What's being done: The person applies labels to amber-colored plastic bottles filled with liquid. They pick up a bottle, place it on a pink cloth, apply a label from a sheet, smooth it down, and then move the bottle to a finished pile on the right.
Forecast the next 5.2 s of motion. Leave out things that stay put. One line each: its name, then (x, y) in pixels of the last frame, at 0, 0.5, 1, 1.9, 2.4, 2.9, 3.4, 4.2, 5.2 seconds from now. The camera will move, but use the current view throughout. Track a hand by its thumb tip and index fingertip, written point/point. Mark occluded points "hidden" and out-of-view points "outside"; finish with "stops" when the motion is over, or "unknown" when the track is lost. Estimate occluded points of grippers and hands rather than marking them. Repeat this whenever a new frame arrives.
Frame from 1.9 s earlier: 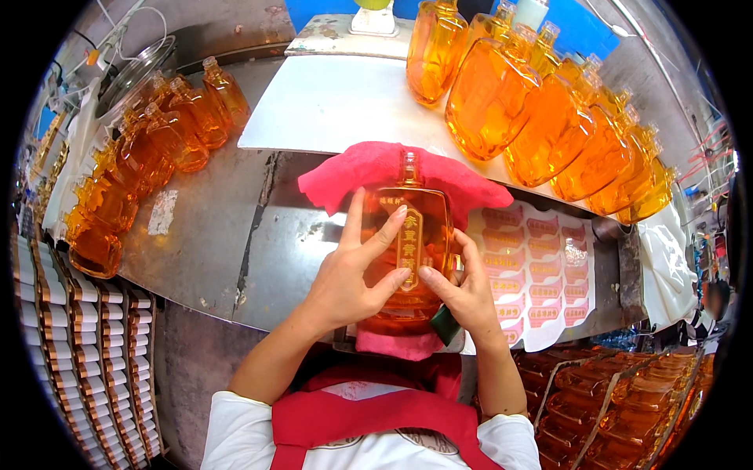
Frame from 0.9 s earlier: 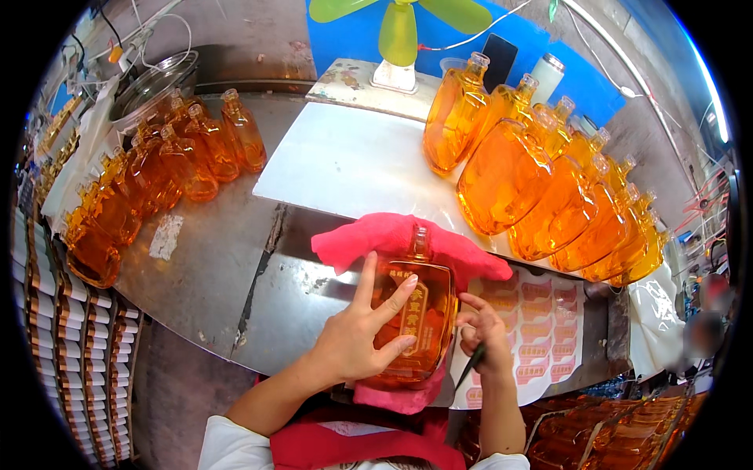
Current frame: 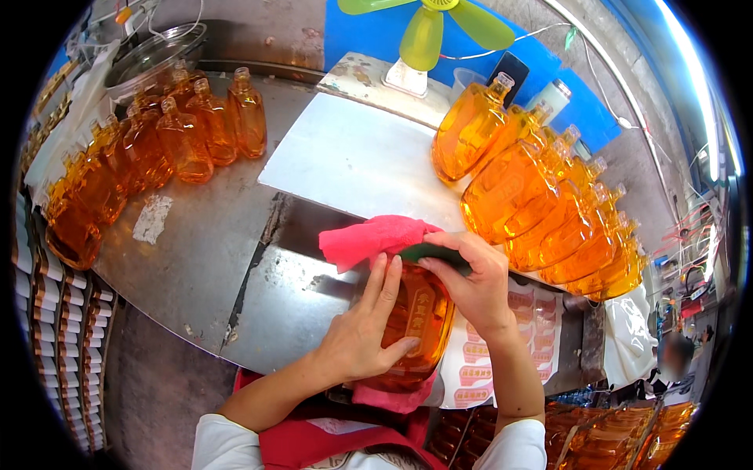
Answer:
amber bottle: (413, 323) (407, 320) (407, 320) (466, 280) (415, 117) (421, 112) stops
amber bottle: (185, 145) (185, 145) (185, 145) (174, 162) (175, 164) (203, 221) (393, 320) (406, 318) (407, 321)
dark green squeegee card: (431, 254) (430, 348) (463, 334) (568, 307) (451, 107) (500, 408) (485, 439) hidden (433, 378)
red and gold label: (473, 395) (473, 395) (473, 395) (473, 395) (473, 395) (473, 395) (488, 400) (413, 322) (413, 319)
left hand: (411, 342)/(389, 258) (296, 279)/(270, 223) (182, 142)/(146, 120) (179, 166)/(165, 131) (176, 172)/(170, 144) (179, 208)/(169, 175) (390, 273)/(375, 247) (407, 287)/(394, 257) (404, 335)/(420, 282)
right hand: (428, 266)/(429, 249) (435, 346)/(440, 338) (466, 331)/(468, 314) (552, 229)/(562, 249) (437, 60)/(451, 64) (486, 385)/(493, 354) (489, 405)/(484, 398) (422, 351)/(411, 339) (419, 336)/(452, 293)

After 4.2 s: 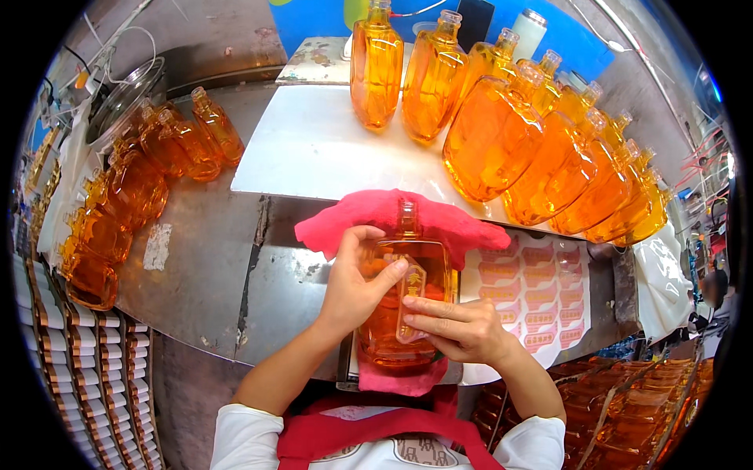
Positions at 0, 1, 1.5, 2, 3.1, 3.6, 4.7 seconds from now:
amber bottle: (405, 296) (406, 301) (406, 301) (406, 301) (405, 298) (403, 300) (438, 305)
amber bottle: (89, 280) (89, 280) (89, 280) (89, 280) (89, 280) (89, 280) (98, 266)
dark green squeegee card: hidden (444, 358) (440, 359) (440, 357) (411, 233) (439, 264) (506, 263)
left hand: (400, 263)/(383, 234) (404, 315)/(410, 257) (404, 323)/(402, 256) (405, 320)/(403, 250) (403, 324)/(359, 237) (139, 253)/(118, 246) (101, 266)/(77, 268)
right hand: (429, 329)/(412, 319) (422, 314)/(454, 262) (418, 318)/(452, 264) (418, 316)/(452, 262) (409, 242)/(402, 233) (442, 287)/(442, 279) (472, 230)/(478, 224)

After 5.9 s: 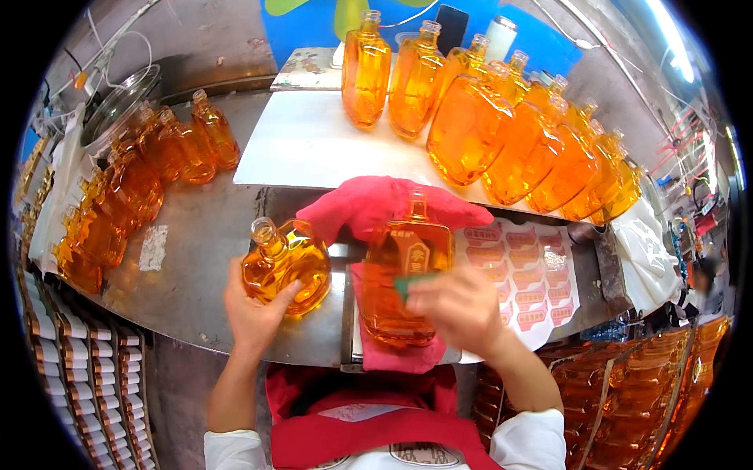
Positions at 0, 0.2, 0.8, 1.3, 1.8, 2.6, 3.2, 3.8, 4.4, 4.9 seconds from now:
amber bottle: (405, 280) (405, 280) (412, 283) (394, 155) (321, 84) (314, 79) stops
amber bottle: (288, 268) (283, 265) (273, 274) (289, 276) (294, 276) (402, 294) (401, 273) (394, 266) (402, 266) (404, 271)
dark green squeegee card: (415, 290) (456, 339) (469, 237) (486, 121) (350, 55) (474, 250) (525, 376) (490, 357) (447, 331) (429, 336)
red and gold label: (415, 270) (415, 270) (423, 284) hidden hidden hidden hidden hidden hidden hidden
red and gold label: (491, 322) (491, 322) (491, 322) (491, 322) (491, 322) (489, 328) (501, 327) (404, 278) (400, 276) (400, 274)
left hand: (293, 283)/(265, 258) (297, 285)/(266, 260) (318, 289)/(285, 268) (328, 292)/(295, 265) (332, 301)/(296, 275) (375, 259)/(361, 237) (387, 265)/(362, 214) (393, 245)/(373, 219) (380, 259)/(354, 211) (394, 292)/(396, 237)
right hand: (432, 309)/(421, 309) (446, 338)/(445, 327) (433, 214)/(442, 207) (429, 69)/(455, 79) (319, 32)/(337, 31) (488, 363)/(484, 340) (513, 330)/(500, 327) (425, 307)/(407, 284) (437, 279)/(444, 256) (411, 290)/(436, 246)

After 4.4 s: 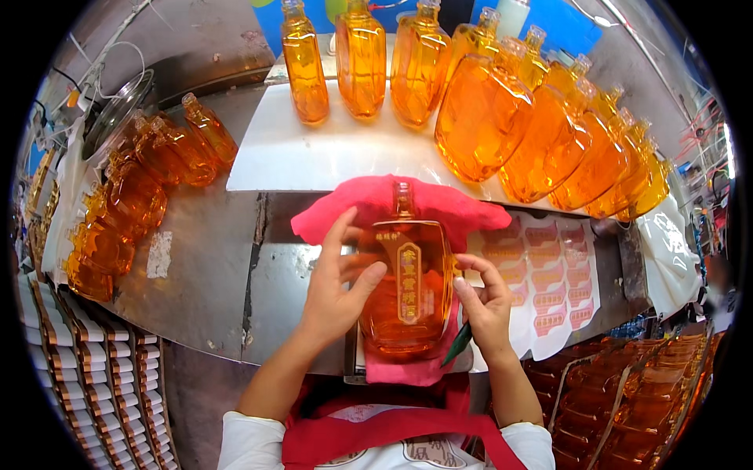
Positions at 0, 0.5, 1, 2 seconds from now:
dark green squeegee card: (458, 343) (439, 348) (437, 349) (499, 287)
left hand: (386, 268)/(358, 214) (401, 303)/(403, 243) (401, 310)/(401, 247) (409, 307)/(398, 235)
right hand: (450, 287)/(458, 261) (420, 299)/(450, 249) (417, 301)/(448, 251) (486, 287)/(492, 262)

